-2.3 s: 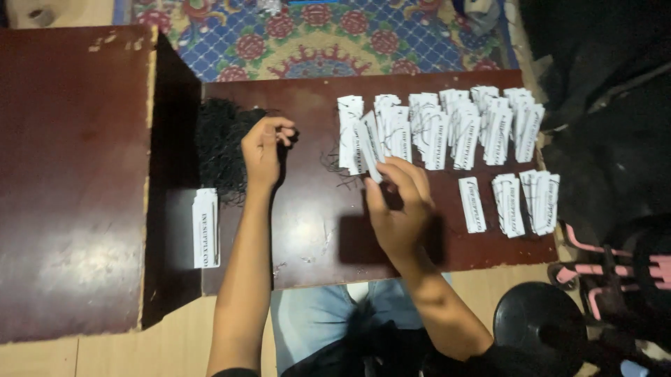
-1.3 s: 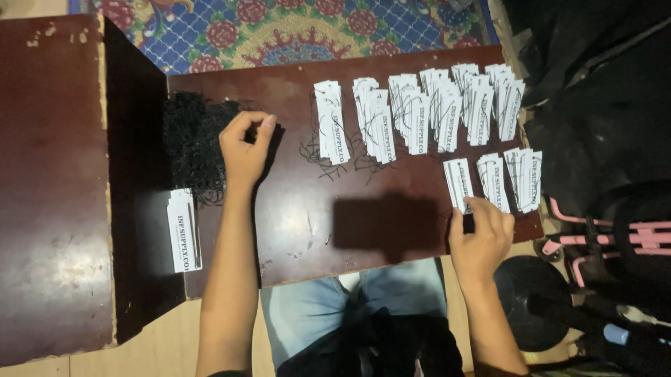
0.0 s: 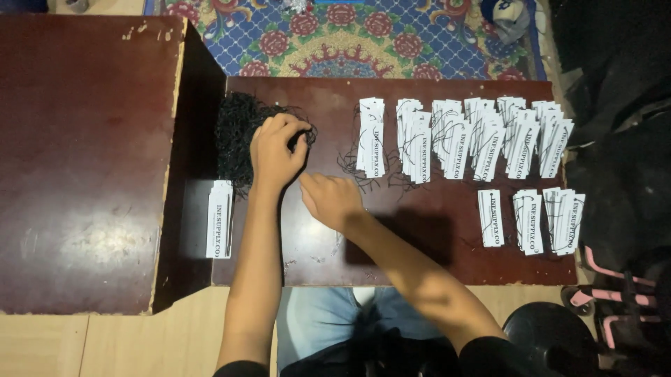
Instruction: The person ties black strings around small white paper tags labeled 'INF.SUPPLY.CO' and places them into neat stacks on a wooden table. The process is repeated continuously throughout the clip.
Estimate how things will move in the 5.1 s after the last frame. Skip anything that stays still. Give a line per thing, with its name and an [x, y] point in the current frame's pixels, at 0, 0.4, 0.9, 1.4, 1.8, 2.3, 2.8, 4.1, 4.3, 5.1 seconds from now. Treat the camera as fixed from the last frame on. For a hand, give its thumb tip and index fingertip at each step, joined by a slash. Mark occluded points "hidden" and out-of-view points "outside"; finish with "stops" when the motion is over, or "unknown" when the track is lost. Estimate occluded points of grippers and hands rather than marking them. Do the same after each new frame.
thin black string: hidden hidden [302, 127] [316, 139] [308, 133] [305, 139] [300, 132] [314, 160] [303, 161] [283, 127]
left hand: [303, 136]/[309, 131] [303, 132]/[304, 130] [304, 127]/[305, 121] [313, 135]/[310, 125] [296, 127]/[298, 127] [295, 122]/[302, 112] [266, 115]/[265, 97] [314, 134]/[322, 136] [297, 124]/[305, 123] [277, 114]/[283, 113]
right hand: [306, 189]/[306, 186] [304, 187]/[306, 187] [313, 165]/[312, 166] [324, 154]/[313, 147] [331, 153]/[316, 130] [323, 161]/[307, 147] [332, 157]/[320, 154] [314, 178]/[307, 186] [301, 191]/[299, 201] [288, 200]/[284, 173]

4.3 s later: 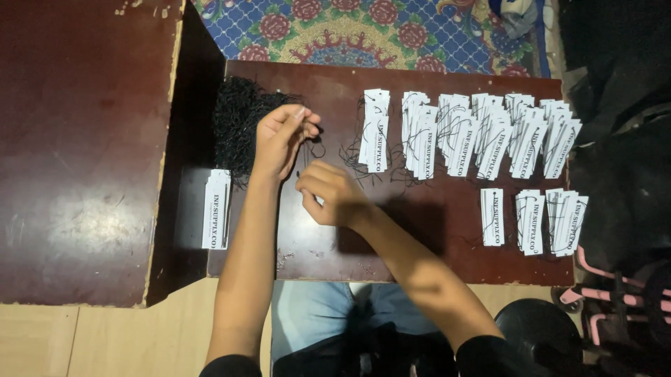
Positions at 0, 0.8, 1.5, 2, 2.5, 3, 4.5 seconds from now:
white paper tag: [216, 212] [216, 212] [216, 212] [216, 212] [216, 212] [216, 212] [340, 145]
thin black string: [305, 152] [286, 116] [319, 143] hidden hidden hidden hidden
left hand: [300, 112]/[308, 112] [279, 102]/[285, 100] [304, 121]/[310, 126] [291, 103]/[296, 112] [324, 120]/[329, 121] [324, 121]/[329, 121] [329, 127]/[336, 118]
right hand: [303, 183]/[301, 193] [288, 192]/[285, 163] [328, 143]/[329, 140] [336, 139]/[331, 140] [276, 178]/[282, 165] [216, 212]/[219, 185] [346, 127]/[343, 110]

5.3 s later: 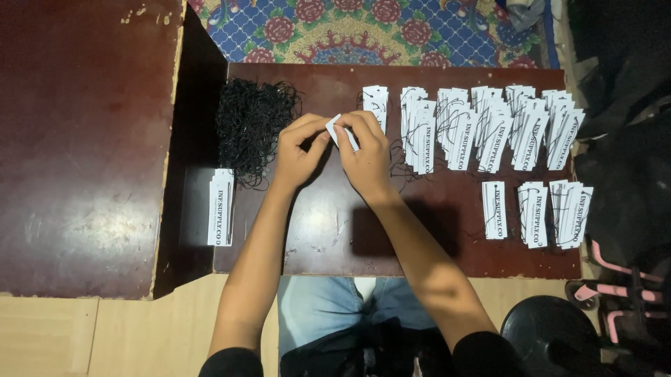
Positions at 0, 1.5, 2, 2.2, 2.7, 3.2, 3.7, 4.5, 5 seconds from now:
white paper tag: [340, 132] [313, 126] [311, 127] [312, 126] [321, 116] [313, 115] [304, 110] [312, 116] [330, 127]
thin black string: hidden [318, 133] [314, 134] [314, 132] [320, 122] [312, 121] [306, 120] [311, 122] [330, 126]
left hand: [331, 128]/[340, 124] [294, 107]/[296, 97] [294, 104]/[290, 92] [292, 103]/[287, 90] [304, 110]/[290, 85] [300, 110]/[282, 90] [289, 105]/[274, 93] [300, 110]/[287, 96] [321, 119]/[309, 107]
right hand: [338, 125]/[335, 125] [332, 144]/[330, 144] [327, 147]/[325, 146] [326, 145]/[327, 145] [332, 136]/[332, 136] [329, 140]/[328, 141] [325, 142]/[326, 142] [321, 139]/[329, 134] [325, 137]/[330, 132]

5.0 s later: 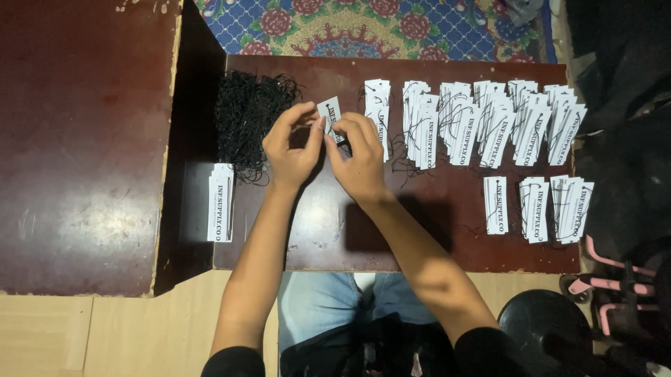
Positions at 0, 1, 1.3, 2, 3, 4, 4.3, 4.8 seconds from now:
white paper tag: [333, 124] [527, 216] [504, 208] [501, 203] stops
thin black string: [332, 123] hidden hidden hidden hidden hidden hidden [493, 203]
left hand: [323, 116]/[312, 103] [304, 101]/[307, 100] [305, 99]/[308, 101] [306, 96]/[311, 103] [307, 96]/[313, 102] [299, 99]/[304, 104] [276, 93]/[281, 90] [275, 91]/[277, 79]
right hand: [328, 133]/[333, 129] [517, 221]/[528, 219] [500, 220]/[507, 217] [491, 209]/[504, 211] [491, 204]/[502, 203] [489, 195]/[499, 194] [470, 194]/[508, 185] [297, 203]/[299, 202]

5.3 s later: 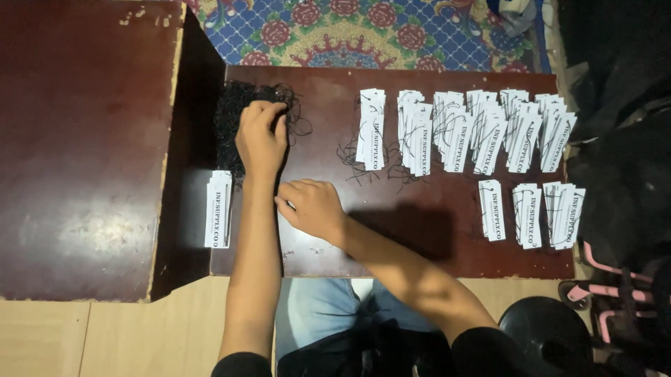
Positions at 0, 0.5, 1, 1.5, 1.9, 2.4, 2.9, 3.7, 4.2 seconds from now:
left hand: [281, 121]/[284, 111] [275, 124]/[279, 115] [288, 130]/[282, 123] [281, 116]/[281, 116] [284, 116]/[283, 114] [291, 130]/[287, 124] [290, 124]/[287, 125] [281, 116]/[280, 108] [311, 131]/[311, 143]
right hand: [281, 195]/[288, 202] [281, 193]/[288, 198] [280, 195]/[283, 197] [286, 185]/[293, 191] [284, 187]/[293, 196] [284, 189]/[293, 195] [285, 182]/[294, 192] [304, 157]/[299, 140] [342, 141]/[330, 122]

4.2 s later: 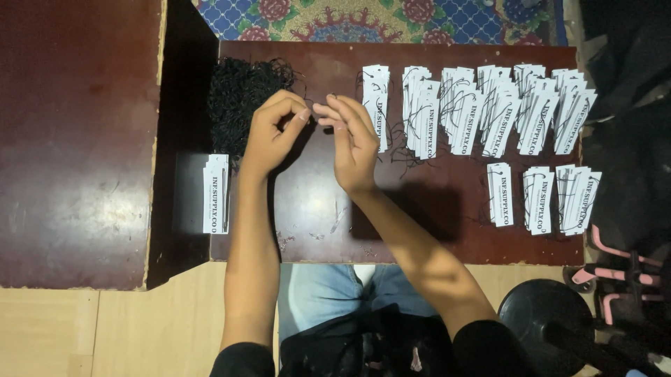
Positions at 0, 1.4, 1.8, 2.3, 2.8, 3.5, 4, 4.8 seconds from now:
white paper tag: [215, 197] [215, 197] [215, 197] [215, 197] [215, 197] [304, 151] [335, 130] [340, 123]
thin black string: [312, 115] [290, 132] [293, 119] [300, 119] hidden hidden hidden [330, 110]
left hand: [309, 109]/[309, 123] [258, 94]/[259, 92] [287, 89]/[277, 72] [310, 93]/[309, 86] [314, 97]/[313, 91] [322, 107]/[313, 93] [324, 106]/[326, 102] [329, 109]/[331, 106]
right hand: [342, 120]/[329, 99] [305, 149]/[303, 149] [308, 149]/[304, 152] [284, 159]/[283, 158] [220, 189]/[218, 171] [300, 127]/[289, 112] [338, 113]/[337, 102] [332, 114]/[332, 107]

